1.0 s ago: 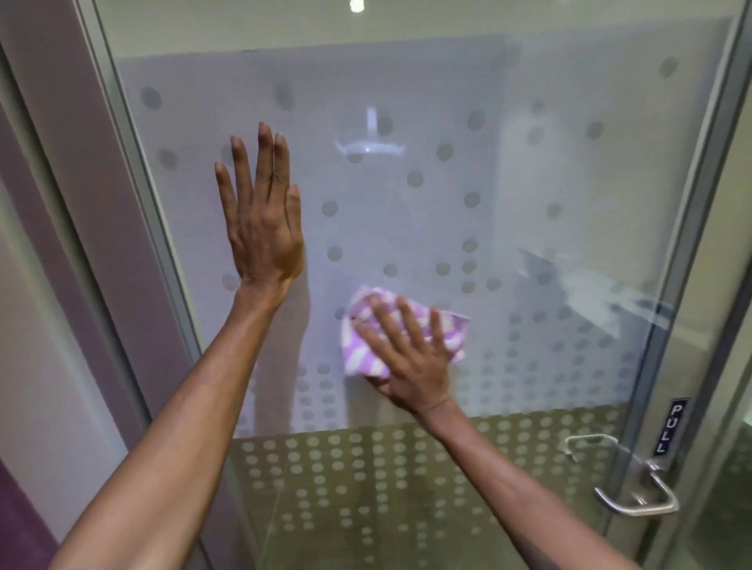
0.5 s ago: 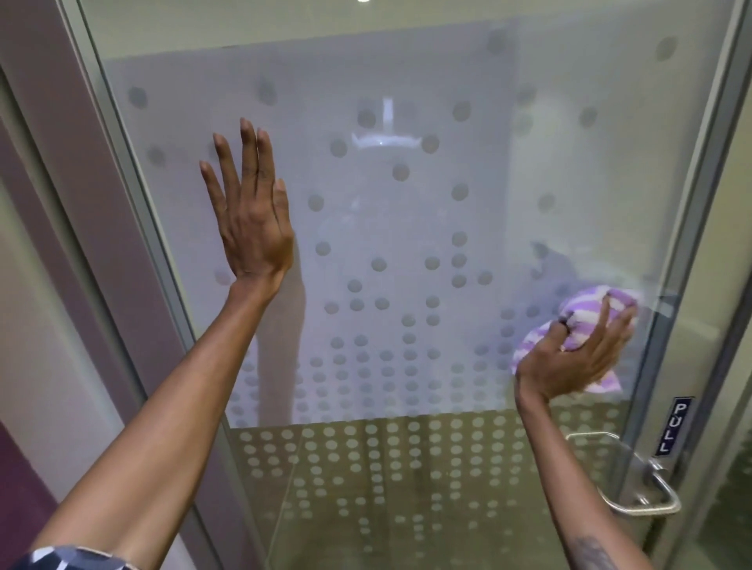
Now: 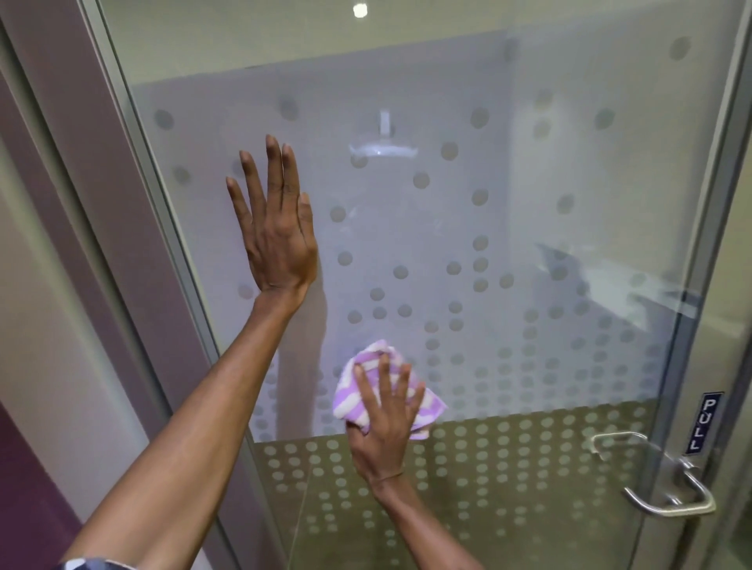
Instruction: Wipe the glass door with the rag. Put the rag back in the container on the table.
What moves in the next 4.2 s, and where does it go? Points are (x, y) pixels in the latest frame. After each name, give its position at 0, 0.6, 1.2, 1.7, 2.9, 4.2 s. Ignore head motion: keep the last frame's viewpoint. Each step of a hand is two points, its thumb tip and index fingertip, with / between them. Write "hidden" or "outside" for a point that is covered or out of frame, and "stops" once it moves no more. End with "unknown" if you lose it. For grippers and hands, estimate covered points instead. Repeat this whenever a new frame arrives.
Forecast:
purple and white zigzag rag: (385, 393) (432, 418) (608, 509) outside outside hidden
left hand: (294, 193)/(275, 151) (316, 209)/(298, 166) (528, 424)/(524, 418) outside/(727, 481) outside unknown
right hand: (347, 407)/(362, 361) (435, 382)/(427, 386) (587, 442)/(517, 425) outside outside unknown

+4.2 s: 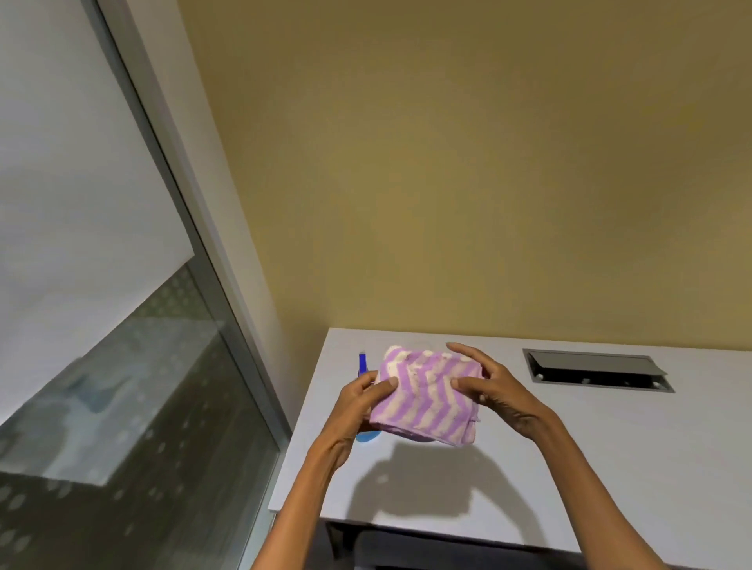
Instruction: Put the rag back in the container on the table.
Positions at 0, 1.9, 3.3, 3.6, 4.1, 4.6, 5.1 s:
spray bottle with blue nozzle: (364, 376) (364, 376) (364, 382) (381, 331) (406, 339) stops
left hand: (395, 380)/(394, 386) (428, 388)/(418, 385) (365, 386)/(358, 378) (381, 341)/(375, 329) (405, 345)/(400, 338) (409, 345)/(402, 342) (399, 347)/(389, 337)
right hand: (450, 382)/(447, 350) (439, 386)/(436, 382) (358, 375)/(363, 371) (376, 329)/(382, 322) (401, 335)/(408, 329) (404, 338)/(411, 333) (412, 337)/(422, 331)

